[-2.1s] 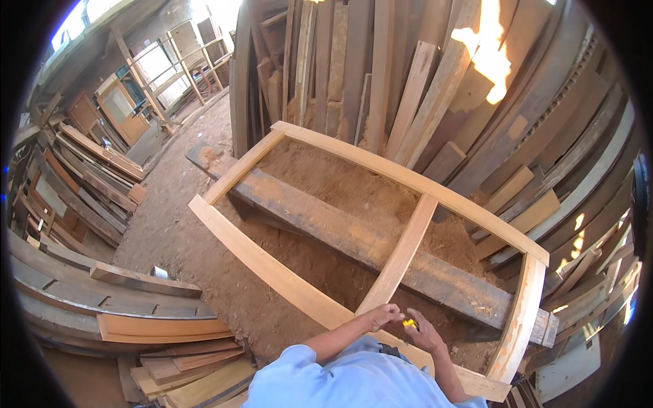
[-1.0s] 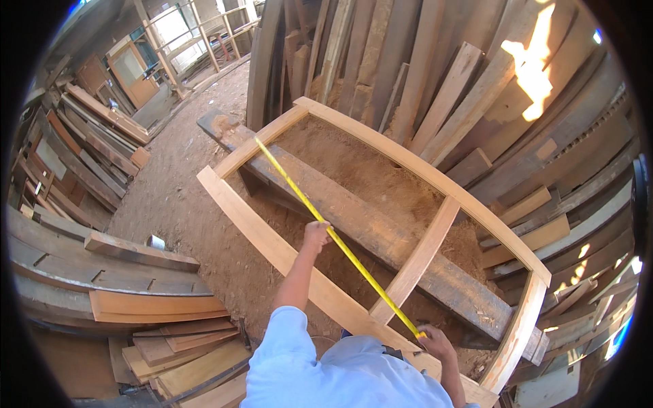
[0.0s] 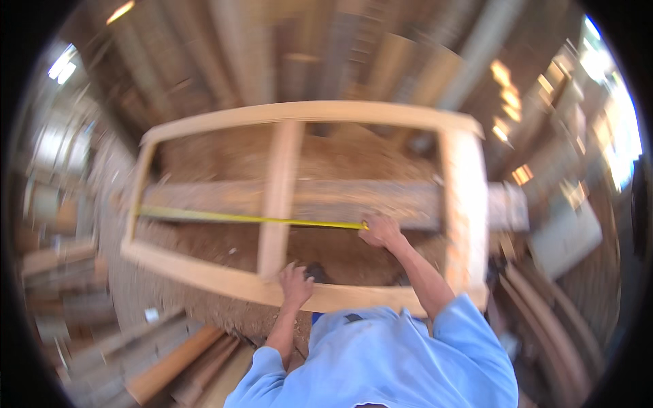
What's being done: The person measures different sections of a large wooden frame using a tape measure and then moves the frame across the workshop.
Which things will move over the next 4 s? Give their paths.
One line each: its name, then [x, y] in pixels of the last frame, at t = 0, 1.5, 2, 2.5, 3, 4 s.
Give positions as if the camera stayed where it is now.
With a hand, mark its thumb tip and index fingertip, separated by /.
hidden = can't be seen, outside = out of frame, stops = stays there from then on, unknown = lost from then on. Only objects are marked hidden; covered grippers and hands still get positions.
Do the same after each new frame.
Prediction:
yellow tape measure: [365, 226] [493, 246] [495, 247] [494, 251] stops
left hand: [313, 280]/[304, 267] [356, 305]/[351, 286] stops
right hand: [365, 232]/[365, 222] [493, 251]/[491, 241] [495, 250]/[494, 240] [494, 258]/[493, 246] stops

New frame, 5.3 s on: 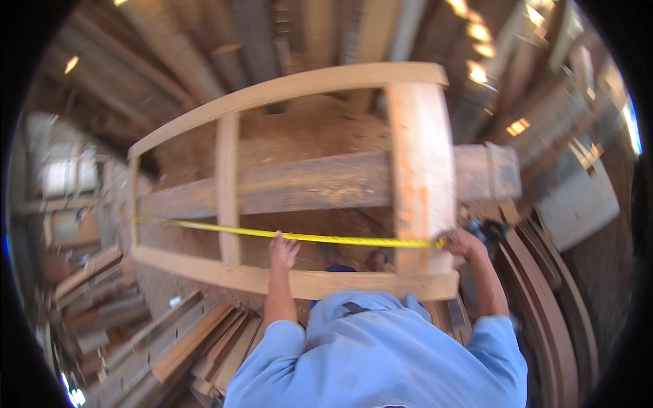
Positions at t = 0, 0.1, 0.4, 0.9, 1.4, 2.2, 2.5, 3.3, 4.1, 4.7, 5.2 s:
yellow tape measure: [442, 243] [423, 244] [399, 219] [412, 174] [462, 128] [457, 113] [457, 112] [457, 113] [456, 112] [429, 158] [393, 212]
left hand: [282, 232]/[283, 229] [267, 215]/[263, 213] [254, 197]/[255, 194] [309, 183]/[291, 188] [335, 176]/[309, 179] [330, 177]/[306, 183] [330, 178]/[305, 183] [330, 179]/[307, 184] [329, 178]/[305, 182] [334, 167]/[305, 175] [294, 224]/[293, 224]
right hand: [445, 248]/[438, 239] [425, 251]/[420, 244] [396, 226]/[392, 218] [412, 180]/[408, 168] [464, 134]/[459, 121] [459, 120]/[455, 107] [460, 120]/[455, 106] [459, 119]/[455, 106] [459, 120]/[455, 106] [431, 164]/[424, 156] [393, 221]/[389, 208]

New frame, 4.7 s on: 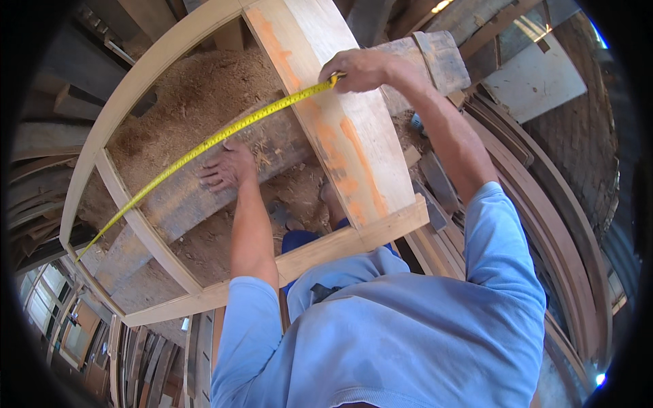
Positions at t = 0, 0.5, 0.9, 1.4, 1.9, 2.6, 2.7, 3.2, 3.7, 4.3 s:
yellow tape measure: [335, 80] [315, 170] [324, 225] [349, 217] [366, 210] [425, 177] [425, 177] [426, 177] [399, 212] [320, 256]
left hand: [229, 140]/[204, 167] [224, 223]/[224, 221] [198, 264]/[202, 266] [221, 252]/[223, 245] [240, 256]/[242, 250] [248, 246]/[248, 245] [248, 246]/[247, 244] [250, 246]/[249, 245] [216, 258]/[218, 256] [181, 268]/[184, 266]
right hand: [340, 88]/[327, 79] [321, 181]/[309, 166] [329, 226]/[314, 220] [355, 219]/[345, 206] [372, 212]/[362, 201] [428, 183]/[420, 171] [429, 183]/[421, 171] [429, 182]/[420, 171] [404, 219]/[388, 211] [319, 262]/[310, 249]

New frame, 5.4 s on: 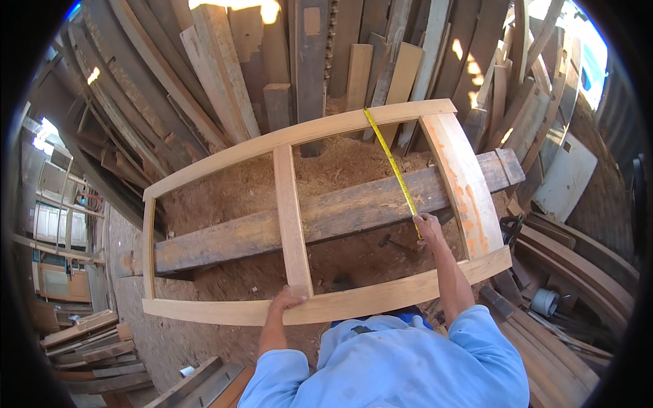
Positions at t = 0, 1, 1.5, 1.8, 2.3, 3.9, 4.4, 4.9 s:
yellow tape measure: [418, 222] [420, 335] [421, 336] [421, 335] [424, 335] [423, 331] [410, 328] [331, 338]
left hand: [305, 300]/[289, 290] [300, 299]/[293, 289] [300, 300]/[294, 288] [300, 299]/[293, 290] [301, 300]/[295, 289] [298, 294]/[292, 286] [300, 291]/[293, 283] [278, 303]/[279, 286]
right hand: [416, 217]/[418, 218] [413, 337]/[425, 328] [413, 337]/[426, 328] [414, 336]/[427, 327] [416, 336]/[429, 328] [415, 332]/[428, 323] [404, 328]/[411, 319] [324, 338]/[334, 330]

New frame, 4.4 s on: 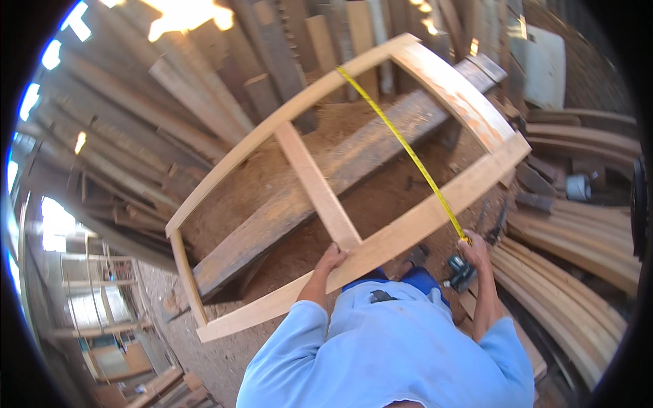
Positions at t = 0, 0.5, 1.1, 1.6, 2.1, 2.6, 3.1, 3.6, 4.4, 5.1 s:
yellow tape measure: [466, 241] [396, 281] [374, 304] [380, 308] [377, 307] [383, 306] stops
left hand: [348, 251]/[339, 247] [331, 271]/[327, 256] [313, 280]/[316, 271] [310, 280]/[310, 275] [311, 282]/[311, 275] [340, 261]/[337, 246] [353, 253]/[355, 248] [353, 258]/[346, 243] [356, 274]/[344, 247] [355, 251]/[348, 245]
right hand: [461, 242]/[463, 233] [389, 284]/[395, 273] [367, 307]/[377, 295] [373, 310]/[383, 299] [370, 310]/[379, 300] [376, 309]/[385, 299] stops

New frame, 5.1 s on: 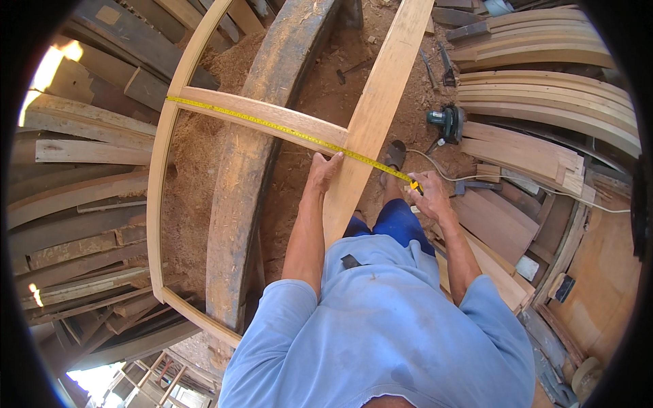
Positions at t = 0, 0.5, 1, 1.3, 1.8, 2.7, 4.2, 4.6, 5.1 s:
yellow tape measure: [415, 186] [416, 186] [416, 185] [416, 182] [360, 207] [320, 245] [312, 352] stops
left hand: [343, 152]/[329, 155] [343, 152]/[330, 154] [342, 152]/[328, 152] [330, 198]/[310, 184] [319, 235]/[296, 228] [279, 334]/[271, 346] [268, 345]/[261, 332] stops
right hand: [412, 192]/[412, 175] [412, 192]/[413, 175] [412, 192]/[412, 175] [411, 189]/[412, 172] [353, 209]/[349, 202] [315, 250]/[316, 243] [308, 356]/[309, 345] stops

